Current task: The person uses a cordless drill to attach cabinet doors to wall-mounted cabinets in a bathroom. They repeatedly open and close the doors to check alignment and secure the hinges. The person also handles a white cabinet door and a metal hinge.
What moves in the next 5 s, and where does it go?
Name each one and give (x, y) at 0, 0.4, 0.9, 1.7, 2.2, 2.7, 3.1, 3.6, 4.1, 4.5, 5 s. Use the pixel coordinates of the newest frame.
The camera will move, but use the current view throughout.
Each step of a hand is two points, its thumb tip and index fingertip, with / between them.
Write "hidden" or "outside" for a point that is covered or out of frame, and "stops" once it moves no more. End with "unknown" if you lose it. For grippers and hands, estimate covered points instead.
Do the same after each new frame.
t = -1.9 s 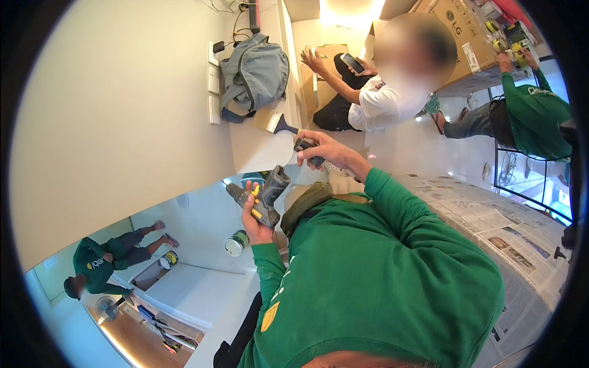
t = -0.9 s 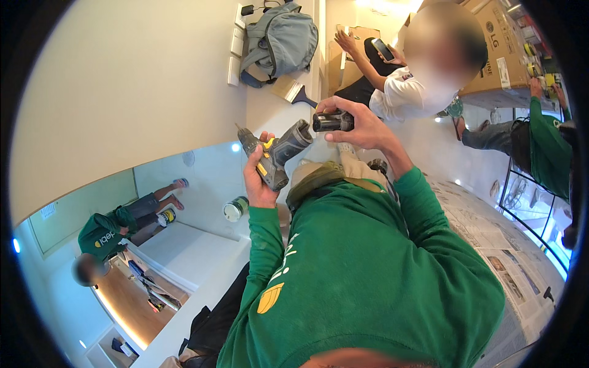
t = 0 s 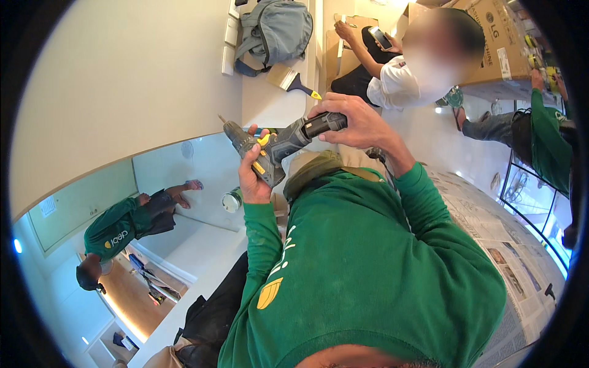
grey and yellow cordless drill: (269, 154) (268, 159) (269, 161) (272, 164) (271, 165) (273, 165) (269, 165) (262, 165) (257, 165) (254, 165) (249, 168)
black drill battery pack: (326, 123) (323, 129) (322, 130) (320, 130) (316, 128) (322, 123) (326, 116) (312, 123) (306, 121) (301, 123) (291, 131)
left hand: (257, 148)/(255, 128) (257, 153)/(254, 132) (257, 154)/(259, 136) (256, 159)/(261, 138) (256, 157)/(262, 139) (260, 156)/(264, 140) (254, 158)/(256, 141) (249, 160)/(245, 140) (246, 163)/(239, 141) (244, 162)/(236, 140) (242, 163)/(233, 144)
right hand: (324, 139)/(314, 117) (322, 145)/(312, 120) (321, 146)/(314, 123) (319, 149)/(310, 123) (335, 118)/(314, 118) (337, 101)/(318, 114) (333, 122)/(323, 111) (314, 125)/(313, 118) (301, 120)/(309, 115) (293, 126)/(297, 115) (309, 98)/(286, 90)

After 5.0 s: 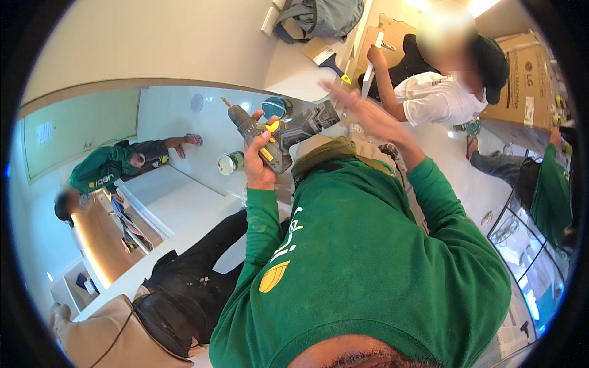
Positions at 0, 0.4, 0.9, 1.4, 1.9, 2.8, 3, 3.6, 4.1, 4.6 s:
grey and yellow cordless drill: (271, 141) (270, 147) (247, 146) (191, 120) (153, 113) (172, 102) (179, 100) (264, 92) (301, 79) (327, 66)
black drill battery pack: (323, 116) (318, 120) (252, 127) (210, 134) (167, 132) (182, 123) (185, 125) (251, 113) (279, 96) (299, 79)
left hand: (266, 134)/(260, 112) (267, 141)/(260, 121) (233, 137)/(241, 132) (181, 171)/(186, 167) (165, 178)/(167, 176) (167, 139)/(167, 135) (165, 131)/(164, 126) (212, 107)/(214, 106) (249, 59)/(253, 57) outside
right hand: (356, 91)/(331, 76) (300, 74)/(282, 72) (266, 136)/(238, 128) (190, 135)/(196, 132) (152, 125)/(156, 124) (167, 112)/(171, 110) (173, 107)/(178, 108) (254, 91)/(255, 94) (291, 74)/(293, 77) (319, 60)/(320, 63)

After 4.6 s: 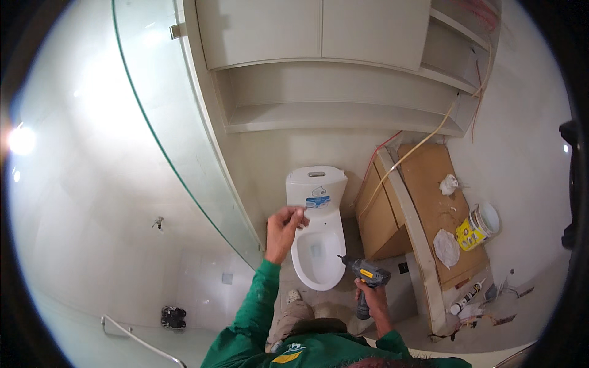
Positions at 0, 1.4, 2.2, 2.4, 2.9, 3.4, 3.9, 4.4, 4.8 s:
grey and yellow cordless drill: (368, 275) (378, 180) (372, 177) (375, 176) (363, 164) (322, 91) (231, 2) (230, 28) (227, 40)
black drill battery pack: (363, 312) hidden (378, 210) (381, 210) (372, 198) (331, 133) hidden hidden hidden
white hinged cabinet door: (262, 29) (262, 29) (262, 29) (262, 29) (261, 16) (166, 36) (118, 67) (122, 70) (116, 77)
left hand: (301, 210)/(304, 210) (309, 64)/(315, 65) (302, 57)/(307, 58) (288, 58)/(289, 57) (272, 48)/(277, 56) (188, 127)/(208, 111) (150, 156)/(161, 146) (156, 130)/(139, 137) (149, 132)/(137, 137)
right hand: (357, 280)/(359, 281) (373, 193)/(373, 197) (364, 184)/(364, 184) (366, 184)/(365, 183) (356, 173)/(355, 171) (314, 102)/(308, 103) (235, 13)/(233, 3) (242, 32)/(232, 20) (240, 48)/(227, 30)

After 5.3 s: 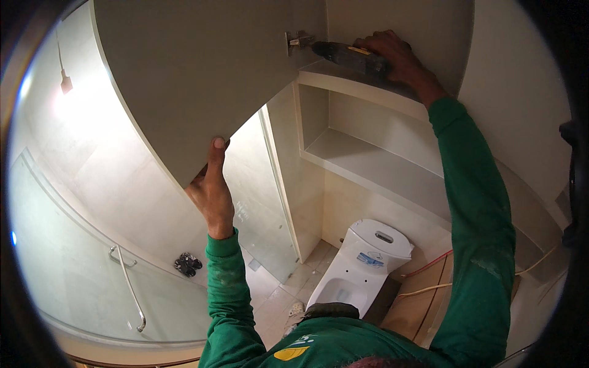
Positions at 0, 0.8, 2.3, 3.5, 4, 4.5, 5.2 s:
grey and yellow cordless drill: (354, 58) (348, 53) (338, 47) (332, 45) (331, 53) (338, 47) (342, 45)
white hinged cabinet door: (193, 69) (192, 77) (182, 74) (177, 69) (181, 78) stops
left hand: (221, 140)/(188, 132) (220, 135)/(183, 127) (203, 126)/(168, 121) (196, 124)/(173, 119) (315, 43)/(323, 50) (331, 31)/(325, 43) (334, 32)/(337, 39)
right hand: (384, 73)/(356, 43) (371, 65)/(350, 38) (349, 55)/(332, 30) (342, 62)/(322, 30) (342, 63)/(324, 36) (354, 62)/(336, 34) (356, 55)/(342, 36)

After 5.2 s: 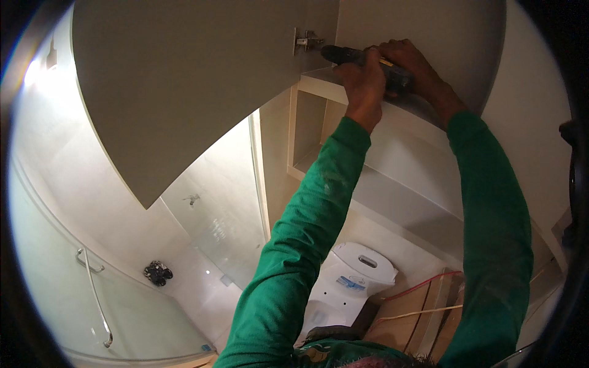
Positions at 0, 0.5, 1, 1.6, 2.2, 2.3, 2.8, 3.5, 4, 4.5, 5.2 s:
grey and yellow cordless drill: (375, 66) (379, 61) (372, 62) (406, 43) (381, 62) (381, 61) (384, 62) (382, 63) (383, 62) (380, 63) (440, 289)
black drill battery pack: hidden (410, 19) (410, 25) (401, 116) (361, 117) (359, 117) (360, 123) (359, 124) (361, 119) (361, 119) (411, 330)
white hinged cabinet door: (178, 75) (178, 75) (178, 75) (183, 44) (174, 29) (174, 31) (169, 29) (169, 34) (171, 35) (171, 40) (326, 54)
left hand: (375, 50)/(371, 59) (368, 42)/(361, 55) (363, 49)/(367, 57) (164, 168)/(137, 151) (149, 163)/(144, 151) (149, 163)/(143, 150) (144, 164)/(137, 151) (144, 165)/(138, 152) (145, 164)/(137, 153) (145, 165)/(138, 149) (327, 220)/(327, 154)
right hand: (385, 80)/(375, 55) (389, 47)/(371, 36) (382, 50)/(360, 36) (381, 42)/(381, 55) (363, 54)/(358, 61) (362, 54)/(358, 61) (361, 54)/(357, 65) (361, 53)/(356, 65) (361, 53)/(359, 63) (360, 53)/(357, 63) (414, 309)/(412, 306)

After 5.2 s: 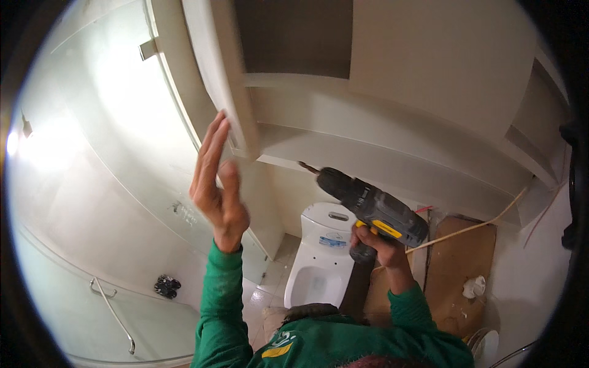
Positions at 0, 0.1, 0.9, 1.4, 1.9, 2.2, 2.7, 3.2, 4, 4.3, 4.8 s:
grey and yellow cordless drill: (377, 212) (392, 229) (381, 283) (376, 280) (359, 269) (346, 267) (344, 265) (348, 266) (351, 267) (352, 268) (353, 275)
black drill battery pack: (362, 254) (377, 266) (362, 320) (361, 319) (350, 307) (340, 303) (340, 302) (341, 305) hidden hidden (349, 311)
white hinged cabinet door: (216, 64) (242, 60) (273, 40) (274, 48) (278, 46) (278, 40) (277, 38) (278, 34) outside stops
left hand: (227, 161)/(221, 124) (267, 135)/(266, 109) (320, 97)/(325, 82) (337, 110)/(333, 107) (337, 98)/(347, 106) (340, 95)/(350, 104) (351, 97)/(360, 103) (350, 94)/(361, 99) (357, 93)/(362, 97) (351, 93)/(358, 96) (355, 119)/(364, 117)
right hand: (356, 232)/(356, 231) (374, 242)/(375, 244) (366, 289)/(369, 281) (364, 285)/(367, 285) (346, 274)/(349, 275) (333, 273)/(336, 275) (332, 271)/(335, 273) (334, 274)/(338, 274) (339, 271)/(339, 259) (339, 274)/(344, 274) (341, 282)/(344, 281)

